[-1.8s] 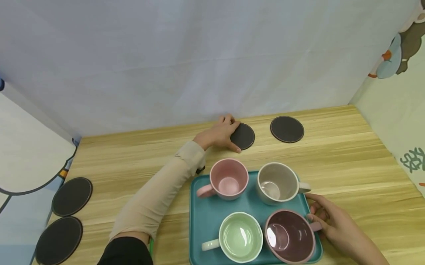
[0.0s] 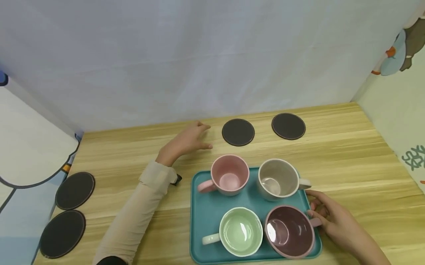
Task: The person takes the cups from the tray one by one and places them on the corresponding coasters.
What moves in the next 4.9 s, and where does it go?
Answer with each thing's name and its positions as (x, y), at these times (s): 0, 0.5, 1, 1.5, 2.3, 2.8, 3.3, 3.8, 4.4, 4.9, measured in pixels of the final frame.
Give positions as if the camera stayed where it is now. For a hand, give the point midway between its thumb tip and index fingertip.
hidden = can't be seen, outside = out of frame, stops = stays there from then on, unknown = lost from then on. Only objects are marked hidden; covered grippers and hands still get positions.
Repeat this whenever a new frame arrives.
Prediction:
round black coaster: (62, 234) (62, 234) (62, 234) (62, 234) (62, 234) (62, 234) (65, 232) (66, 233) (68, 237) (83, 234)
left hand: (209, 136) (186, 147) (165, 164) (148, 183) (112, 196) (95, 208) (84, 215) (77, 220) (79, 228) (91, 222)

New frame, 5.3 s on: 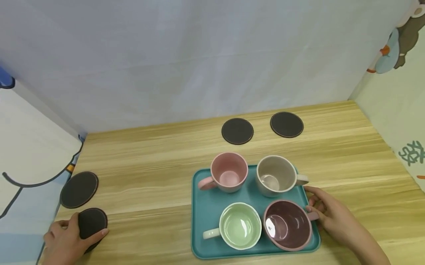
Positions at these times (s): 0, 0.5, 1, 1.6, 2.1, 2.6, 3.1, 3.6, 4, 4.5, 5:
round black coaster: (87, 230) (105, 218) (120, 201) (133, 187) (141, 178) (152, 168) (165, 158) (176, 152) (183, 145) (187, 141) (189, 139)
left hand: (96, 220) (113, 206) (127, 190) (140, 178) (147, 171) (157, 162) (170, 153) (181, 146) (186, 141) (191, 137) (193, 135)

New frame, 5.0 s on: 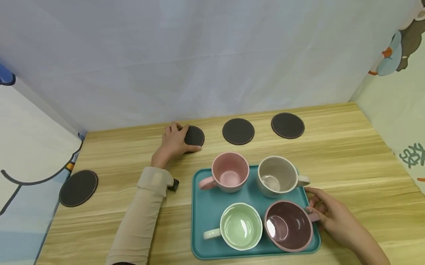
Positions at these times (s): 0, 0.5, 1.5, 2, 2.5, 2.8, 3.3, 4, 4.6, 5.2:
round black coaster: (78, 188) (78, 188) (78, 188) (78, 188) (78, 188) (78, 188) (80, 187) (83, 186) (90, 181) (102, 173)
left hand: (193, 135) (192, 135) (147, 154) (129, 160) (108, 168) (101, 171) (94, 174) (93, 174) (103, 172) (113, 166)

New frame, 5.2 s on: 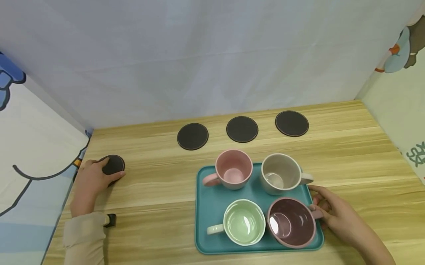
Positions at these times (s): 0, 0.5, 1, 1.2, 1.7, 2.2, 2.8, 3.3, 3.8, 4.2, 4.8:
round black coaster: (108, 169) (118, 163) (129, 156) (134, 152) (143, 145) stops
left hand: (120, 163) (127, 158) (138, 150) (141, 148) (149, 142) (150, 141) (150, 140) (147, 148) (154, 165) (164, 180) (194, 198)
right hand: (300, 194) (300, 194) (299, 194) (299, 194) (299, 193) (300, 194) (300, 193) (301, 193) (309, 181) (304, 176) (294, 176)

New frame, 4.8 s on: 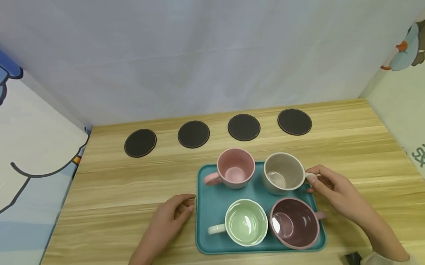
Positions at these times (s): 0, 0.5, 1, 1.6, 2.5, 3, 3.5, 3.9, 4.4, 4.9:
beige mug: (284, 173) (284, 173) (286, 171) (298, 140) (303, 112) stops
right hand: (297, 175) (297, 176) (301, 172) (312, 150) (306, 125) (304, 121) (304, 120) (303, 123) (305, 145) (298, 176)

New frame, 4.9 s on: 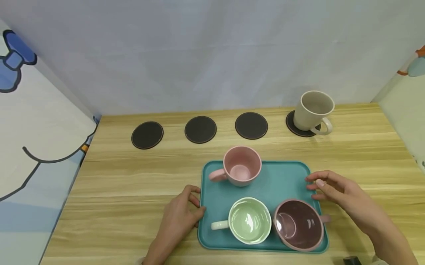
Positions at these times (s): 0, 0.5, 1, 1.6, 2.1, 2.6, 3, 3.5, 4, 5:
dark purple mug: (299, 225) (299, 225) (299, 224) (299, 224) (299, 224) (300, 218) (299, 198) (295, 178) (285, 149) (263, 115)
right hand: (304, 178) (311, 203) (315, 214) (318, 219) (318, 222) (321, 219) (315, 206) (312, 188) (300, 166) (267, 134)

